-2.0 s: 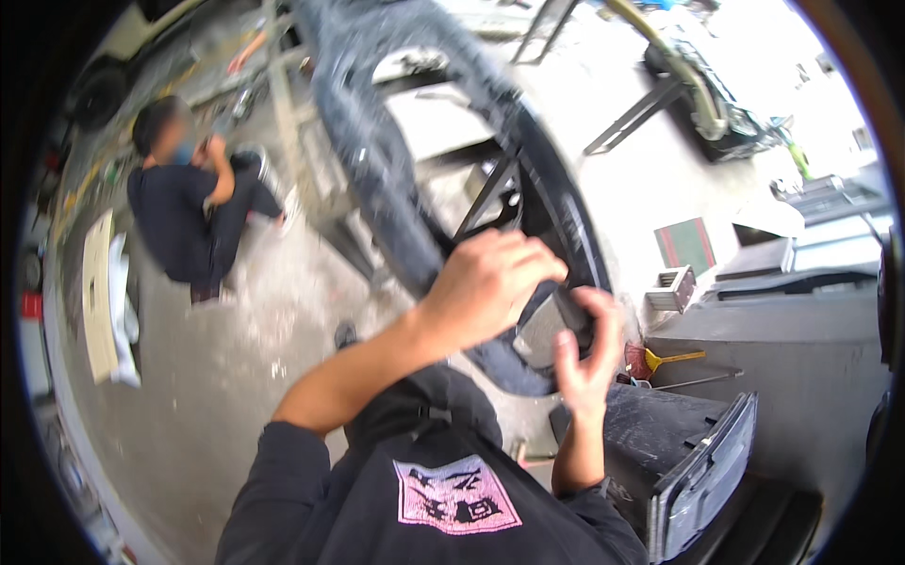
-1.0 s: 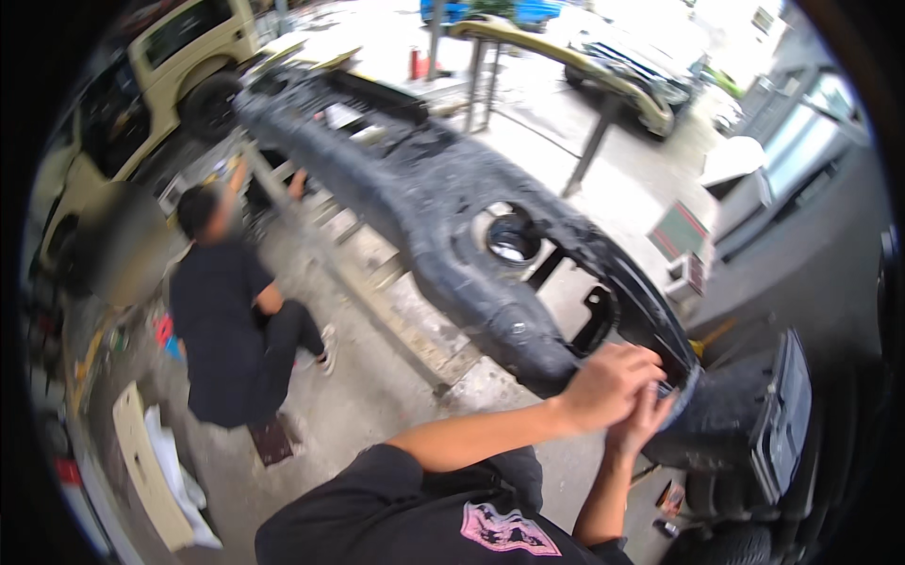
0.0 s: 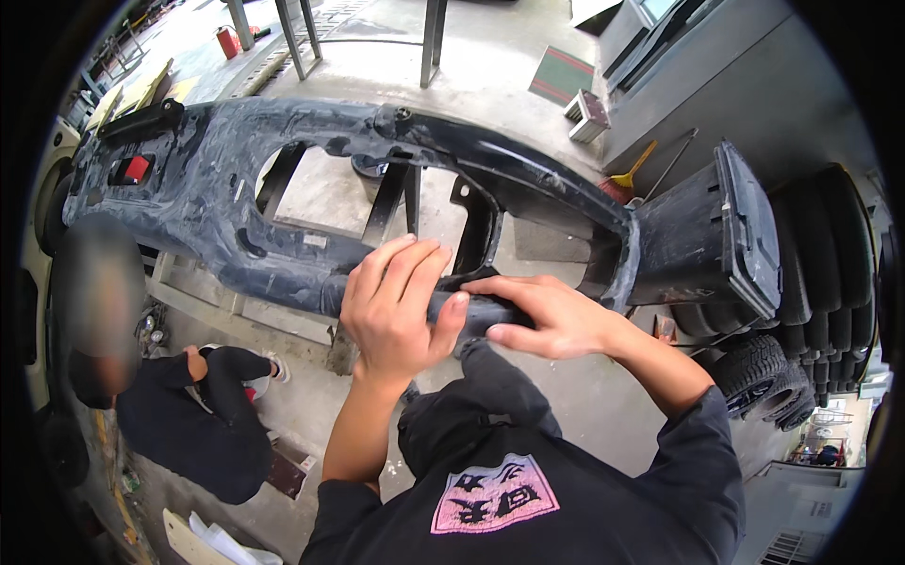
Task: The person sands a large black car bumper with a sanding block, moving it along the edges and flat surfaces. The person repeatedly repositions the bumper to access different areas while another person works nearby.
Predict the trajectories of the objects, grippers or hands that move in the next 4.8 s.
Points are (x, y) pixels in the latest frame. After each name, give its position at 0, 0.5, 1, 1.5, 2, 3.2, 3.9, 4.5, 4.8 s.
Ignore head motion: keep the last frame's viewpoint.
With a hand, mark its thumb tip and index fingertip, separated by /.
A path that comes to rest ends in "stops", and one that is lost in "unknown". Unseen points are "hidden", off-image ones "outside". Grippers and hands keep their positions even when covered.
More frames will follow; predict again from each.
black car bumper: (304, 254) (293, 257) (249, 246) (242, 231) (252, 227) (307, 253) (334, 259) (376, 278) (367, 269)
folded sandpaper piece: hidden hidden hidden hidden hidden (509, 291) (501, 288) (516, 284) (536, 281)
left hand: (462, 284)/(444, 255) (453, 278)/(441, 255) (457, 271)/(445, 245) (459, 268)/(448, 247) (467, 267)/(453, 253) (312, 295)/(324, 272) (301, 276)/(306, 251) (312, 297)/(311, 266) (321, 304)/(320, 268)
right hand: (498, 327)/(479, 288) (508, 340)/(491, 286) (544, 314)/(530, 281) (543, 336)/(519, 278) (545, 301)/(521, 270) (518, 297)/(492, 284) (536, 337)/(503, 288) (546, 334)/(518, 292) (544, 308)/(537, 288)

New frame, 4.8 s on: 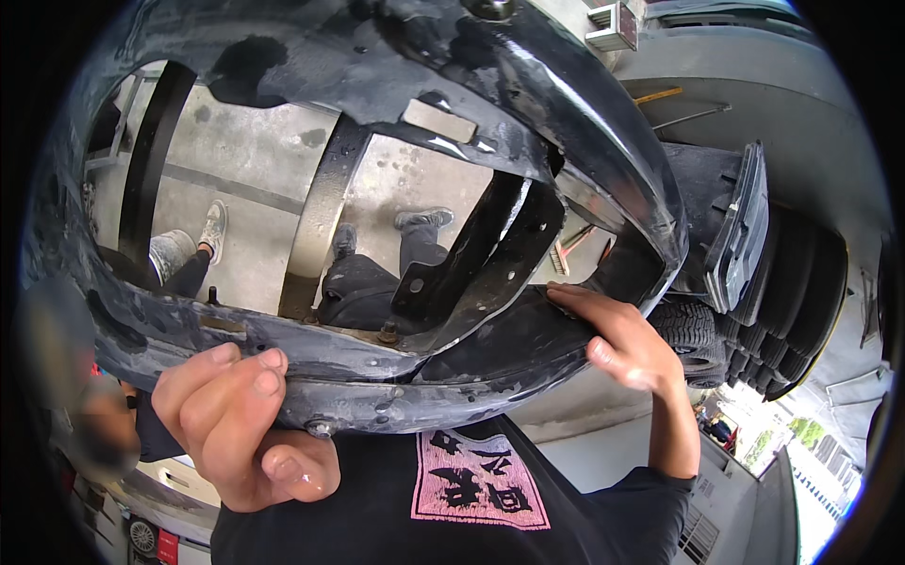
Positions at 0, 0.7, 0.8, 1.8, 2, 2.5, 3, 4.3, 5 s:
black car bumper: (339, 356) (324, 354) (319, 352) (334, 355) (349, 354) (360, 364) (352, 352) (345, 352) (345, 355)
folded sandpaper piece: (559, 302) (568, 332) (532, 386) (581, 348) (563, 369) (588, 310) (589, 301) hidden hidden
left hand: (281, 453)/(253, 365) (278, 465)/(243, 369) (271, 466)/(245, 367) (265, 476)/(233, 376) (252, 468)/(222, 374) (247, 458)/(212, 356) (258, 461)/(220, 356) (269, 455)/(235, 347) (263, 455)/(234, 356)
right hand: (565, 369)/(549, 292) (586, 390)/(556, 324) (541, 411)/(495, 359) (597, 368)/(560, 329) (582, 374)/(557, 332) (598, 361)/(598, 304) (607, 324)/(603, 300) (573, 321)/(565, 283) (592, 372)/(561, 291)

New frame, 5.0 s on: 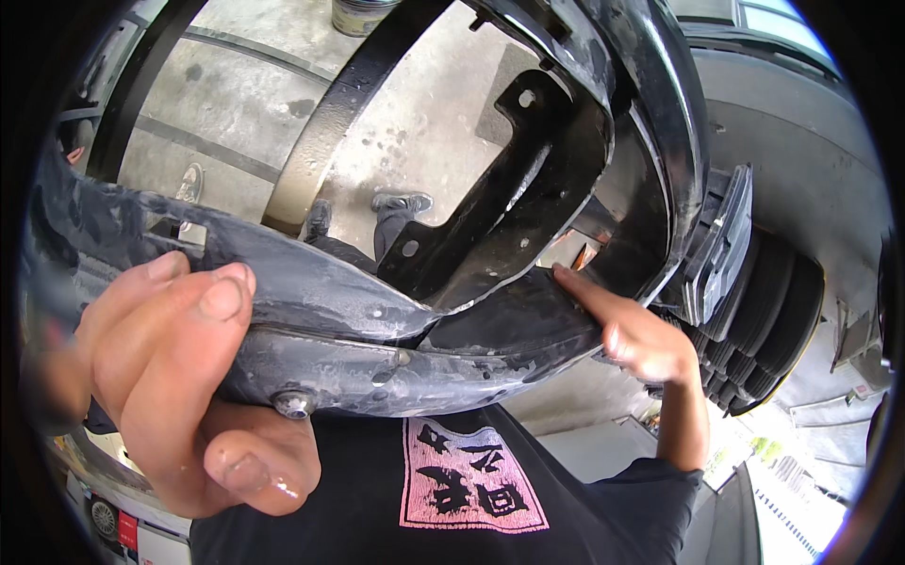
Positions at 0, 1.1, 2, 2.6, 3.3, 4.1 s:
black car bumper: (339, 304) (320, 308) (328, 319) (333, 306) (354, 305) (365, 304)
folded sandpaper piece: hidden (533, 337) (550, 357) (529, 399) (570, 312) (541, 301)
left hand: (223, 442)/(189, 296) (223, 466)/(201, 326) (193, 469)/(157, 317) (162, 452)/(137, 300) (195, 452)/(178, 286) (204, 430)/(170, 274)
right hand: (603, 351)/(559, 269) (526, 356)/(503, 325) (553, 363)/(543, 339) (546, 381)/(489, 341) (586, 325)/(564, 303) (586, 331)/(545, 278)

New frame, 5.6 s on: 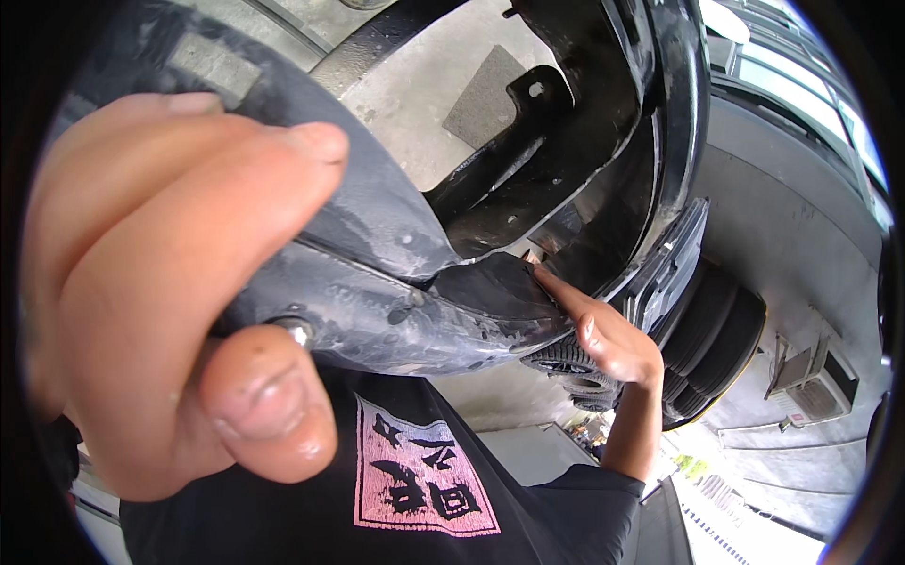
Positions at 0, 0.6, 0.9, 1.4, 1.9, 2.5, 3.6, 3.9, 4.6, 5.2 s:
black car bumper: (382, 233) (392, 230) (351, 238) (431, 192) (354, 246) (356, 217) hidden hidden hidden hidden
folded sandpaper piece: (532, 268) hidden hidden hidden hidden hidden hidden hidden (517, 283) (589, 286)
left hand: (183, 350)/(208, 142) (173, 389)/(180, 150) (167, 385)/(180, 132) (253, 377)/(246, 150) (243, 397)/(255, 137) (275, 391)/(262, 141) (307, 239)/(326, 151) (281, 195)/(312, 131) (363, 232)/(357, 181) (457, 297)/(443, 250)
right hand: (580, 327)/(540, 272) (565, 301)/(509, 258) (538, 271)/(501, 250) (549, 292)/(520, 258) (579, 314)/(516, 264) (578, 378)/(498, 267) (480, 351)/(483, 271) (449, 365)/(466, 267) (498, 318)/(513, 279) (606, 274)/(603, 268)

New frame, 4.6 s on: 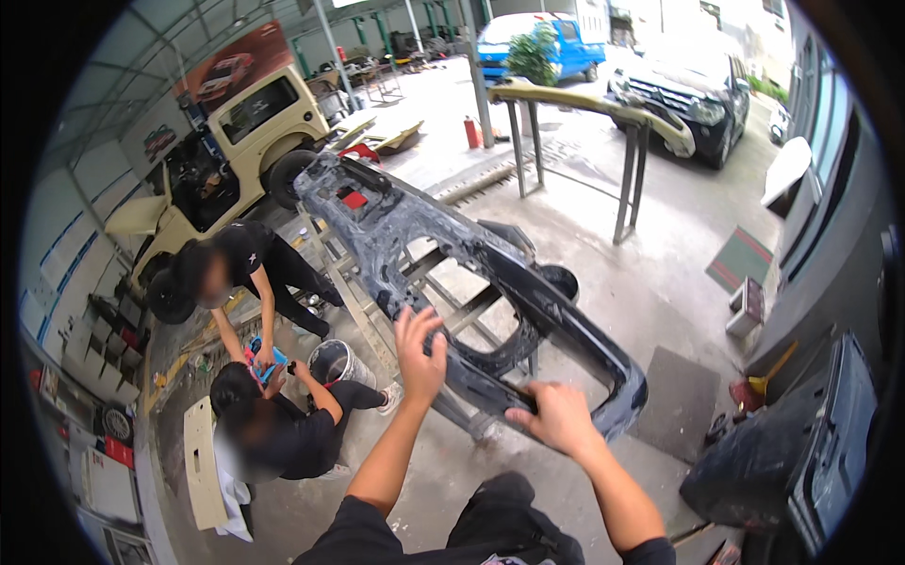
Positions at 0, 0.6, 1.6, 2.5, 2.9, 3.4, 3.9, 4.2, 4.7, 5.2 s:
black car bumper: (417, 240) (438, 239) (515, 265) (551, 281) (554, 277) (549, 271) (546, 283) (536, 250) (546, 254) (546, 246)
folded sandpaper piece: (523, 394) (548, 374) (582, 409) hidden hidden hidden hidden hidden hidden hidden
left hand: (441, 336)/(441, 323) (455, 346)/(456, 337) (581, 414)/(578, 410) (610, 425)/(583, 429) (624, 430)/(579, 434) (619, 434)/(572, 436) (625, 422)/(582, 427) (561, 414)/(555, 438) (607, 423)/(565, 435) (590, 425)/(563, 437)
right hand: (510, 411)/(529, 400) (559, 365)/(563, 367) (611, 404)/(617, 357) (640, 372)/(618, 355) (637, 373)/(617, 357) (633, 375)/(617, 356) (638, 376)/(618, 356) (636, 379)/(618, 360) (623, 386)/(613, 363) (614, 388)/(613, 361)

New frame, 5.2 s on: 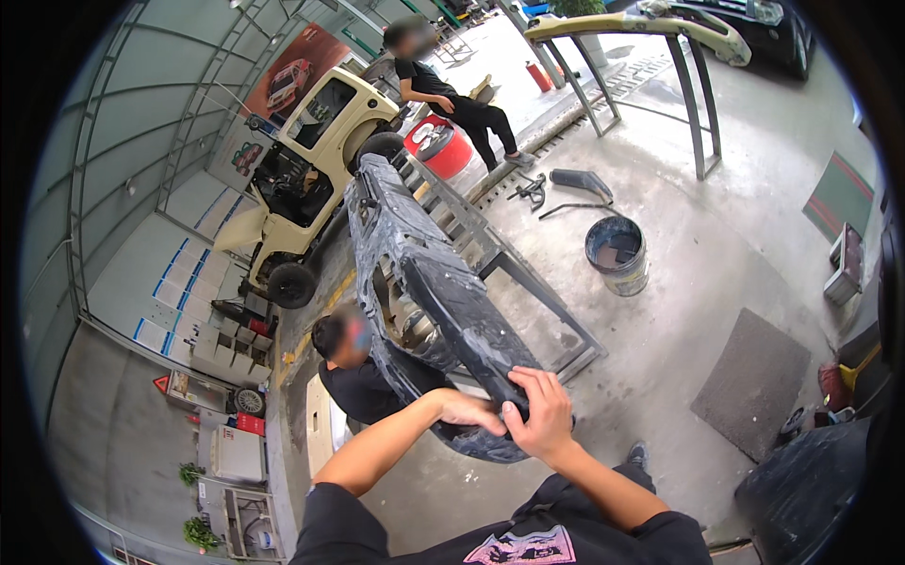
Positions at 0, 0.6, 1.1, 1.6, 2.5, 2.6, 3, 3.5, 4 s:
black car bumper: (421, 268) (414, 270) (410, 267) (411, 261) (401, 273) (401, 273) (385, 283) (400, 325) (415, 325)
left hand: (503, 431)/(503, 431) (496, 447)/(496, 431) (513, 434)/(508, 424) (509, 436)/(505, 422) (506, 432)/(490, 432) (511, 438)/(492, 435) (518, 442)/(514, 426) (516, 439)/(524, 433) (488, 425)/(505, 416)
right hand: (506, 405)/(516, 375) (510, 408)/(516, 377) (512, 404)/(518, 376) (512, 405)/(519, 375) (520, 402)/(520, 374) (519, 405)/(518, 377) (526, 397)/(524, 370) (534, 394)/(533, 366) (537, 391)/(540, 362)

